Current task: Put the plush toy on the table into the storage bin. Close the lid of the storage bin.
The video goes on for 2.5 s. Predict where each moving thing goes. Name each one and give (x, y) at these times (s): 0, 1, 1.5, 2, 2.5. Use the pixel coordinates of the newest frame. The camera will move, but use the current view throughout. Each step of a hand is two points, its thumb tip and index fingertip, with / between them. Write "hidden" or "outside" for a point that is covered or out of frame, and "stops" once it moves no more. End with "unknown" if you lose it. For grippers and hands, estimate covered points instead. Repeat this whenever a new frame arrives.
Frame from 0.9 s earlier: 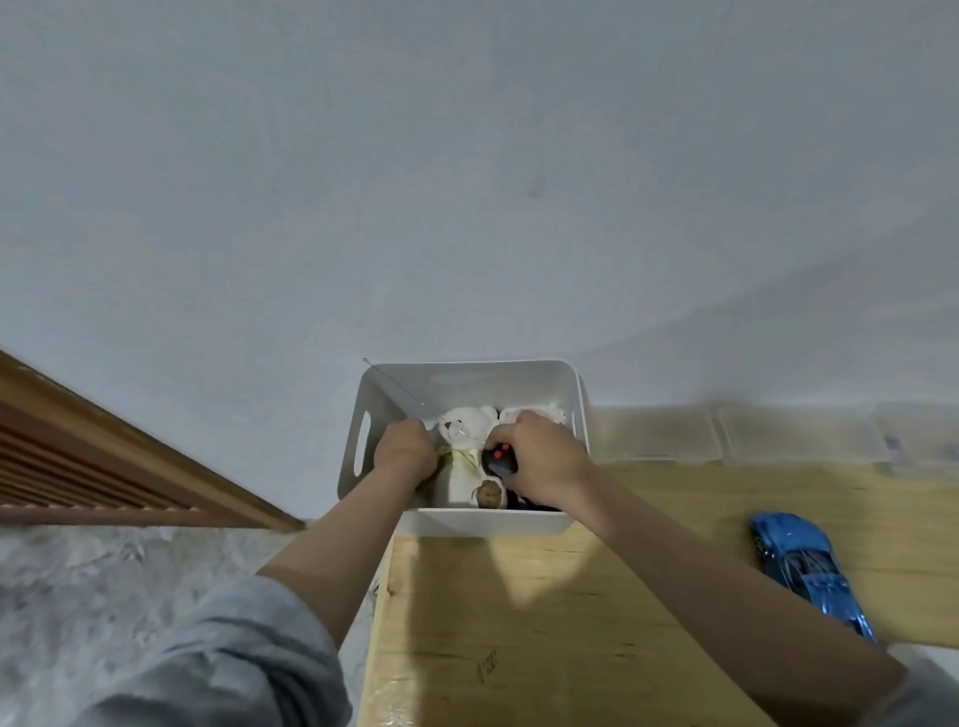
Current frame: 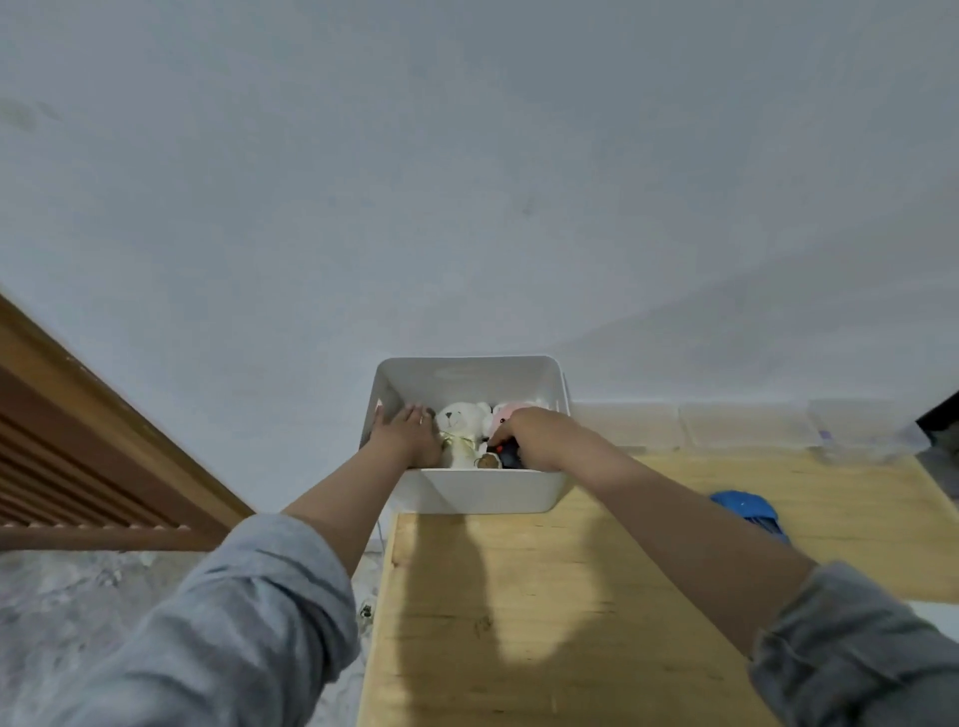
white plastic bin lid: (938, 619) (938, 619) (864, 647) (779, 502) (479, 399)
left hand: (441, 434)/(425, 405) (815, 639)/(790, 611) outside/(884, 692) (861, 605)/(803, 574) (424, 450)/(400, 439)
right hand: (516, 450)/(486, 445) (889, 648)/(875, 602) outside outside (529, 445)/(562, 417)

